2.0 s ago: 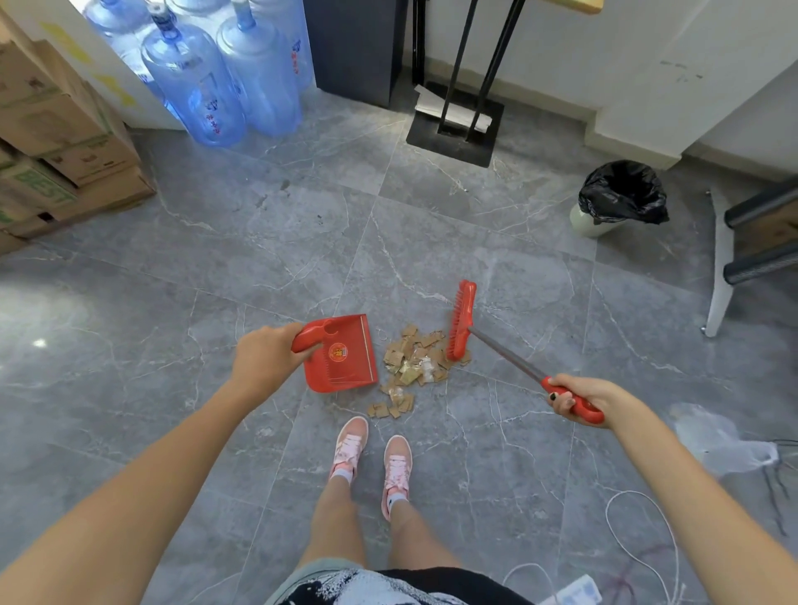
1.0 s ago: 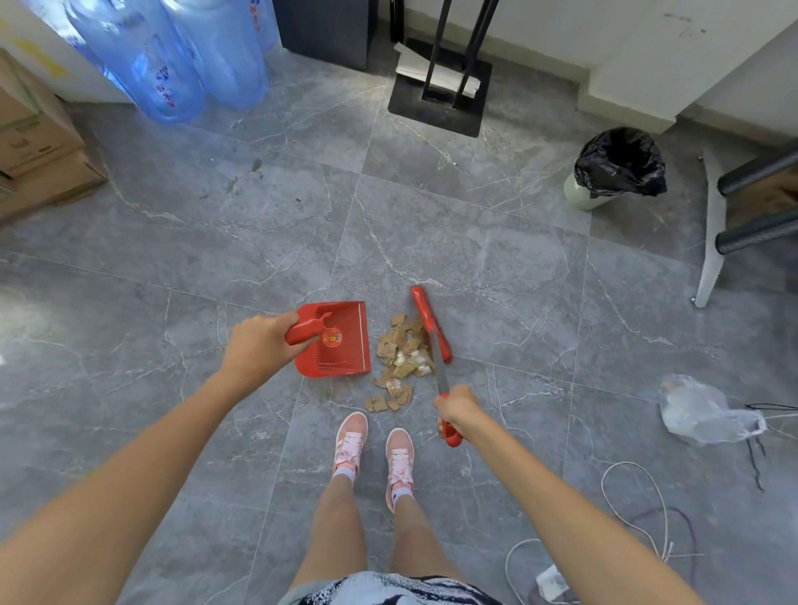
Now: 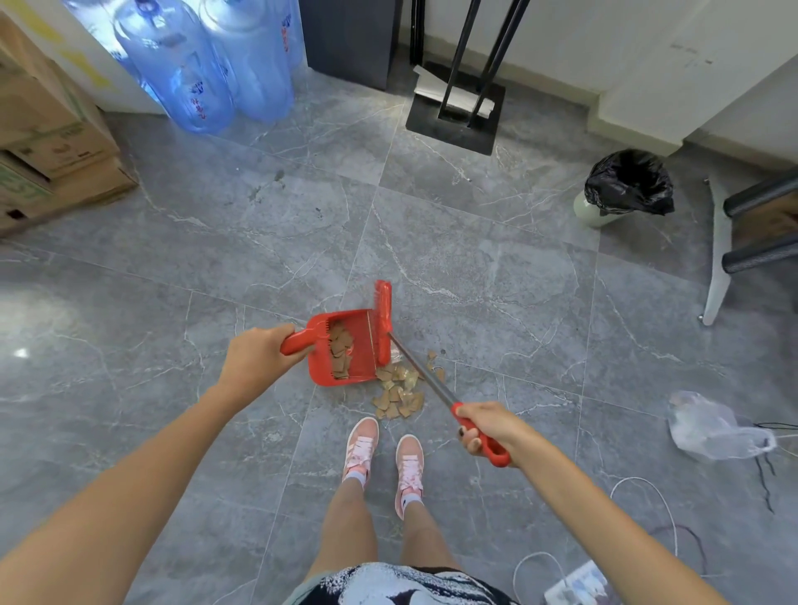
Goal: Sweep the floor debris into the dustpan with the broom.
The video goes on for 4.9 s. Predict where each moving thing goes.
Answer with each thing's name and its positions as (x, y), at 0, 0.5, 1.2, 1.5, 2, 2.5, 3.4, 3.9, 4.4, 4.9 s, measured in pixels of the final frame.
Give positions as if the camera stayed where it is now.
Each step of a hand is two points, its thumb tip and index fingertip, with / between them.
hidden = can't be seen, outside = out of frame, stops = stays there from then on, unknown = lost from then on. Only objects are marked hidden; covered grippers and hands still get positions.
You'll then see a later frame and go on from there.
red broom with metal handle: (419, 365) (484, 385) (527, 468) (503, 465) (434, 433) (356, 418) (414, 434) (453, 420) (441, 388) (432, 423)
red long-handled dustpan: (342, 347) (324, 370) (343, 430) (337, 414) (311, 387) (292, 381) (304, 387) (306, 387) (299, 416) (318, 449)
pile of cardboard and paper scraps: (393, 384) (393, 384) (393, 384) (393, 384) (393, 384) (346, 381) (345, 370) (339, 365) (322, 387) (326, 402)
left hand: (312, 346)/(280, 355) (270, 370)/(233, 380) (294, 431)/(259, 441) (304, 421)/(277, 425) (287, 394)/(261, 395) (273, 390)/(246, 392) (266, 376)/(229, 385) (251, 377)/(211, 387) (243, 413)/(209, 432) (252, 463)/(222, 487)
right hand: (457, 415)/(459, 417) (521, 430)/(526, 435) (553, 522)/(556, 527) (526, 514)/(529, 517) (448, 479)/(447, 476) (370, 470)/(366, 472) (458, 494)/(461, 497) (491, 472)/(495, 475) (459, 437)/(458, 440) (472, 482)/(470, 472)

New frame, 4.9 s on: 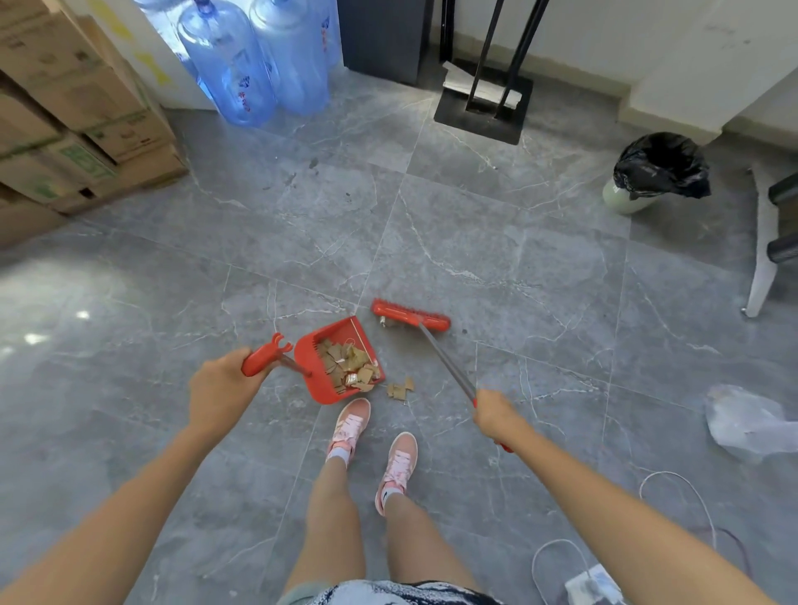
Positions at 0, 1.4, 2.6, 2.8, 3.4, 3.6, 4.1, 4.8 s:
red broom with metal handle: (446, 359) (439, 435) (368, 425) (395, 425) (436, 344) (466, 323) (665, 262) outside
red long-handled dustpan: (337, 361) (317, 376) (305, 379) (315, 383) (348, 320) (377, 289) (507, 237) (713, 209)
pile of cardboard and paper scraps: (348, 365) (349, 381) (343, 384) (358, 386) (399, 315) (415, 281) (477, 254) (577, 245)
left hand: (277, 365)/(250, 380) (273, 380)/(247, 380) (270, 373)/(249, 381) (254, 365)/(232, 386) (297, 284)/(256, 306) (315, 236)/(273, 259) (444, 151)/(408, 183) (658, 117)/(626, 141)
right hand: (483, 413)/(482, 407) (464, 494)/(459, 496) (401, 492)/(389, 489) (435, 491)/(430, 489) (482, 405)/(477, 404) (513, 386)/(512, 387) (721, 340)/(702, 334) outside

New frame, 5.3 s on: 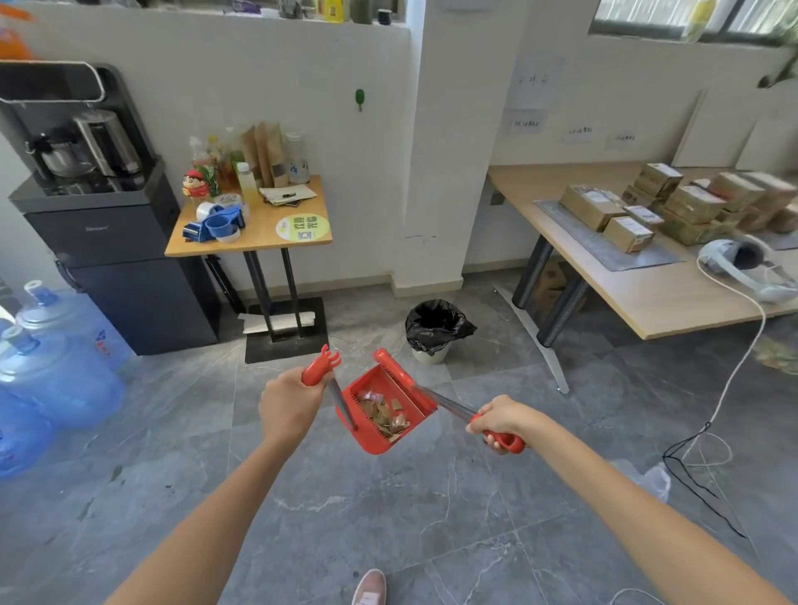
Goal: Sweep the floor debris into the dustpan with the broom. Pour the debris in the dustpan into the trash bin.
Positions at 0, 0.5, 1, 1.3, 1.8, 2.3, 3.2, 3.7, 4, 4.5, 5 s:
red broom with metal handle: (446, 403) (425, 339) (445, 318) (457, 300) (467, 263) (481, 230) (484, 238) (488, 242) (493, 248) (495, 239) (494, 239)
red long-handled dustpan: (383, 409) (369, 340) (394, 313) (409, 296) (424, 255) (431, 219) (436, 218) (444, 223) (449, 219) (452, 213) (455, 213)
pile of cardboard and paper scraps: (384, 415) (371, 344) (393, 318) (410, 300) (425, 258) (431, 222) (435, 219) (444, 224) (450, 221) (455, 218) (459, 226)
left hand: (330, 368)/(323, 389) (333, 309)/(322, 330) (355, 282)/(345, 299) (372, 261)/(364, 277) (392, 218)/(383, 233) (405, 185)/(395, 193) (417, 244)/(410, 235) (448, 257)/(426, 262) (449, 253)/(422, 253) (454, 253)/(430, 246) (454, 256)/(433, 247)
right hand: (472, 432)/(478, 424) (457, 364)/(453, 356) (474, 337)/(473, 336) (487, 315)/(479, 315) (494, 278)/(489, 274) (505, 242)/(506, 241) (503, 251)/(500, 257) (505, 260)/(499, 259) (509, 268)/(504, 266) (509, 261)/(505, 259) (506, 260)/(503, 258)

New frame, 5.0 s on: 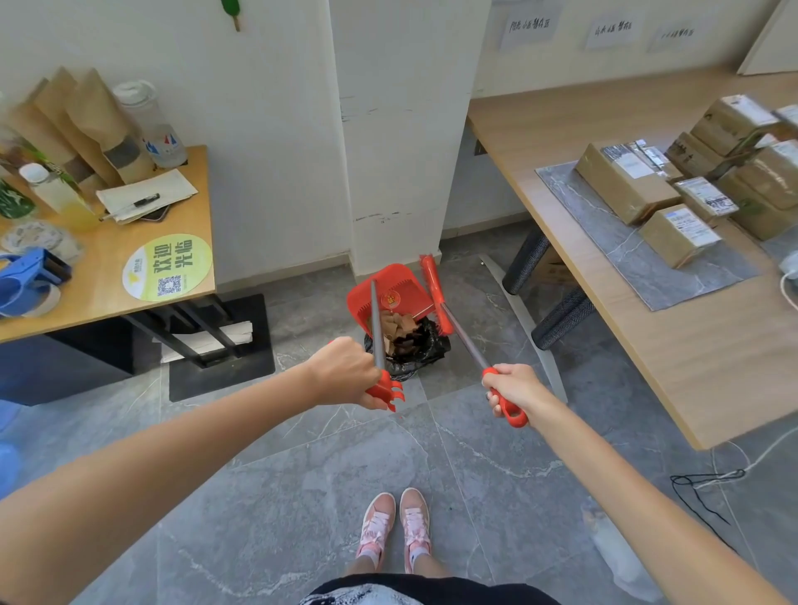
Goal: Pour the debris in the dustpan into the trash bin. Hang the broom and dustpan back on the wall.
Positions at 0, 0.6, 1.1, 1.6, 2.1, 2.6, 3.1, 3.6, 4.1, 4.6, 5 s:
red broom with metal handle: (465, 338) (466, 331) (474, 328) (450, 311) (409, 293) (380, 311) (332, 288) (303, 245) (317, 222) (314, 237) (299, 216)
red long-handled dustpan: (389, 301) (388, 289) (391, 280) (375, 277) (338, 280) (301, 312) (266, 289) (246, 242) (276, 211) (282, 225) (277, 229)
pile of cardboard and paper scraps: (398, 329) (402, 346) stops
left hand: (386, 404)/(350, 377) (387, 388)/(344, 364) (385, 383)/(348, 355) (387, 303)/(342, 304) (315, 230)/(274, 263) (257, 238)/(218, 281) (235, 225)/(205, 258) (232, 196)/(207, 226) (273, 201)/(254, 222) (268, 227)/(257, 229) (272, 234)/(268, 231)
right hand: (486, 387)/(480, 379) (488, 380)/(483, 373) (495, 375)/(492, 368) (472, 356)/(469, 348) (439, 329)/(439, 321) (417, 336)/(415, 334) (367, 309)/(365, 304) (329, 260)/(327, 255) (338, 235)/(336, 230) (321, 252)/(321, 260) (310, 219)/(306, 226)

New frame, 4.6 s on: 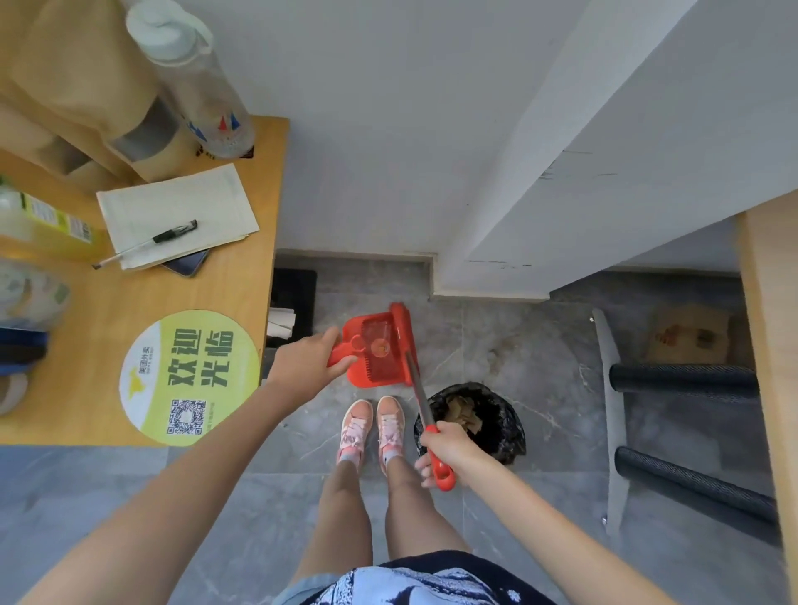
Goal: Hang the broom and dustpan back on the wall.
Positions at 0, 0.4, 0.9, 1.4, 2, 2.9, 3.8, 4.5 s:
red broom with metal handle: (419, 389) (410, 363) (395, 350) (390, 354) (377, 363) (384, 361) (408, 186) (411, 128)
red long-handled dustpan: (377, 349) (366, 347) (361, 344) (360, 344) (362, 344) (373, 385) (378, 384) (376, 249)
left hand: (355, 353)/(336, 342) (357, 359)/(351, 340) (373, 385)/(372, 369) (377, 393)/(375, 381) (374, 399)/(375, 389) (378, 349)/(366, 347) (406, 80)/(371, 60) (409, 102)/(388, 88)
right hand: (426, 440)/(420, 442) (427, 385)/(416, 388) (394, 367)/(398, 351) (389, 387)/(399, 382) (383, 403)/(395, 395) (376, 346)/(400, 341) outside (418, 2)/(408, 0)

